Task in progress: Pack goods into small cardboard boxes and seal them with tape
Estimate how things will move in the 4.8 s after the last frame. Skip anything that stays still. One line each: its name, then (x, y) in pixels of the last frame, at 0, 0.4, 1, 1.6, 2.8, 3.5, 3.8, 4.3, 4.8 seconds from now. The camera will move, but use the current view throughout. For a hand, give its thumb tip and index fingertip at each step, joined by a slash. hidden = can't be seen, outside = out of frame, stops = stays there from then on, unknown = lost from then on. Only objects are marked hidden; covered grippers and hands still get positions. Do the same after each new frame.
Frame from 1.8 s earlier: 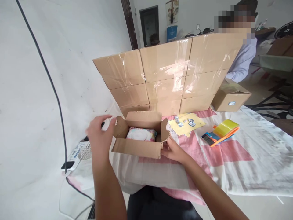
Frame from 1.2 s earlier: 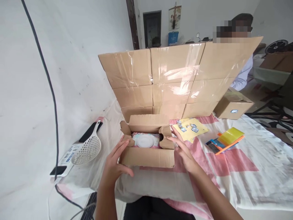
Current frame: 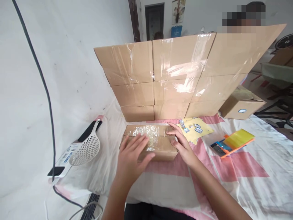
small cardboard box: (150, 142) (149, 142) (145, 138) (142, 138) stops
orange and blue tape dispenser with yellow roll: (233, 143) (233, 143) (227, 139) (216, 137) (206, 135) (216, 136) (219, 135) (216, 137) (213, 140)
left hand: (148, 149)/(147, 138) (152, 150)/(151, 140) (150, 144)/(149, 136) (177, 158)/(183, 152) (202, 149)/(203, 149) (208, 156)/(202, 155) (207, 156)/(203, 157) (207, 159)/(203, 158) (209, 155)/(206, 158)
right hand: (171, 139)/(166, 135) (218, 140)/(220, 132) (228, 135)/(228, 138) (216, 131)/(210, 129) (216, 135)/(213, 145) (229, 132)/(223, 143) (236, 128)/(226, 139) (232, 125)/(223, 131) (225, 128)/(216, 131)

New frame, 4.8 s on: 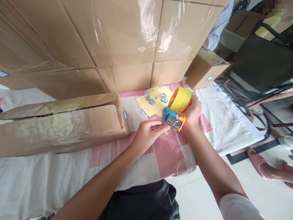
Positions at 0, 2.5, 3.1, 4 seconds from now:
orange and blue tape dispenser with yellow roll: (178, 108) (174, 113) (174, 115) (183, 101)
piece of clear tape: hidden hidden (166, 134) (162, 126)
left hand: (172, 127)/(169, 130) (170, 127)/(169, 132) (169, 128)/(166, 132) (163, 123)/(163, 126)
right hand: (191, 91)/(181, 97) (182, 100)/(181, 103) (179, 100)/(176, 103) (183, 96)/(185, 97)

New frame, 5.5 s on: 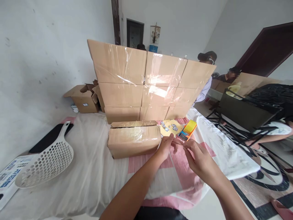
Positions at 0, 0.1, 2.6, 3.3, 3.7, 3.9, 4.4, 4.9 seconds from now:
small blue and white sticker: hidden hidden hidden (169, 126) (172, 135) (173, 134) (170, 132) (170, 132)
left hand: (173, 133)/(182, 146) (173, 133)/(182, 145) (187, 147)/(184, 152) (175, 138)/(174, 140) (171, 134)/(171, 139) (171, 134)/(171, 142) (170, 135)/(169, 143) (170, 133)/(170, 136)
right hand: (186, 148)/(181, 147) (186, 149)/(180, 148) (170, 124)/(166, 120) (172, 126)/(170, 127) (174, 132)/(174, 132) (175, 132)/(173, 133) (173, 134)/(170, 131) (174, 134)/(171, 134)

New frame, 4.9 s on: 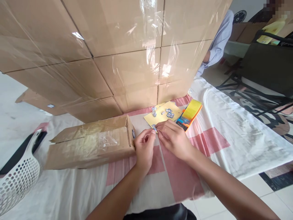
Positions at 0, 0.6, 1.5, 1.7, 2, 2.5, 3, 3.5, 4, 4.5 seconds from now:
small blue and white sticker: (155, 128) (152, 126) (153, 129) (153, 129) (152, 131) (157, 131) (161, 132) (159, 132) stops
left hand: (154, 130)/(156, 134) (151, 129)/(151, 137) (151, 133)/(150, 142) (151, 133)/(151, 142) (152, 132)/(153, 141) (155, 137)/(161, 139) (156, 139)/(162, 138) (154, 134)/(156, 131) (156, 135)/(160, 134) (153, 134)/(158, 134)
right hand: (160, 131)/(155, 133) (158, 133)/(156, 134) (159, 136)/(154, 137) (158, 137)/(154, 137) (158, 136)/(153, 135) (163, 134)/(161, 135) (162, 131)/(158, 129) (161, 130)/(162, 133) stops

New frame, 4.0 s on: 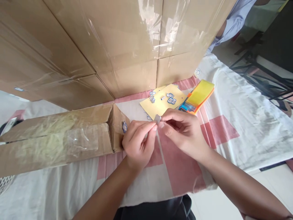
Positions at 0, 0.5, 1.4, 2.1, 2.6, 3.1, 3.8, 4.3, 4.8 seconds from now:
small cardboard box: (63, 139) (63, 139) (63, 139) (63, 139) (63, 139) (63, 139) (63, 139) (80, 136) (79, 136)
small blue and white sticker: (157, 120) (157, 122) (154, 124) (143, 119) (160, 112) (160, 113) (158, 115) stops
piece of clear tape: hidden hidden hidden (158, 126) (178, 106) (176, 108) (136, 128) (124, 129) (124, 128)
left hand: (153, 127)/(159, 125) (150, 126)/(156, 125) (149, 123)/(152, 129) (136, 118)/(141, 123) (158, 110)/(157, 107) (155, 110)/(154, 108) (37, 207)/(0, 214) (16, 176)/(1, 159) (15, 178)/outside
right hand: (157, 123)/(162, 129) (159, 121)/(162, 127) (156, 124)/(159, 132) (161, 125)/(168, 133) (179, 105)/(185, 115) (177, 109)/(183, 117) (141, 131)/(138, 133) (133, 136)/(121, 132) (126, 132)/(125, 127)

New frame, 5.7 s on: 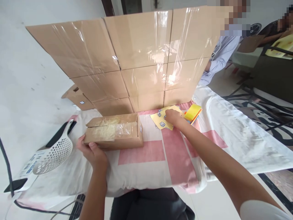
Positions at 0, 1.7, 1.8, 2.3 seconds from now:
small cardboard box: (114, 132) (268, 140) (248, 121) (210, 86)
left hand: (92, 142)/(85, 134) (111, 143)/(108, 135) (123, 143)/(121, 136) (124, 145)/(123, 135)
right hand: (168, 117)/(166, 114) (275, 158)/outside (253, 131)/outside (199, 93)/(227, 83)

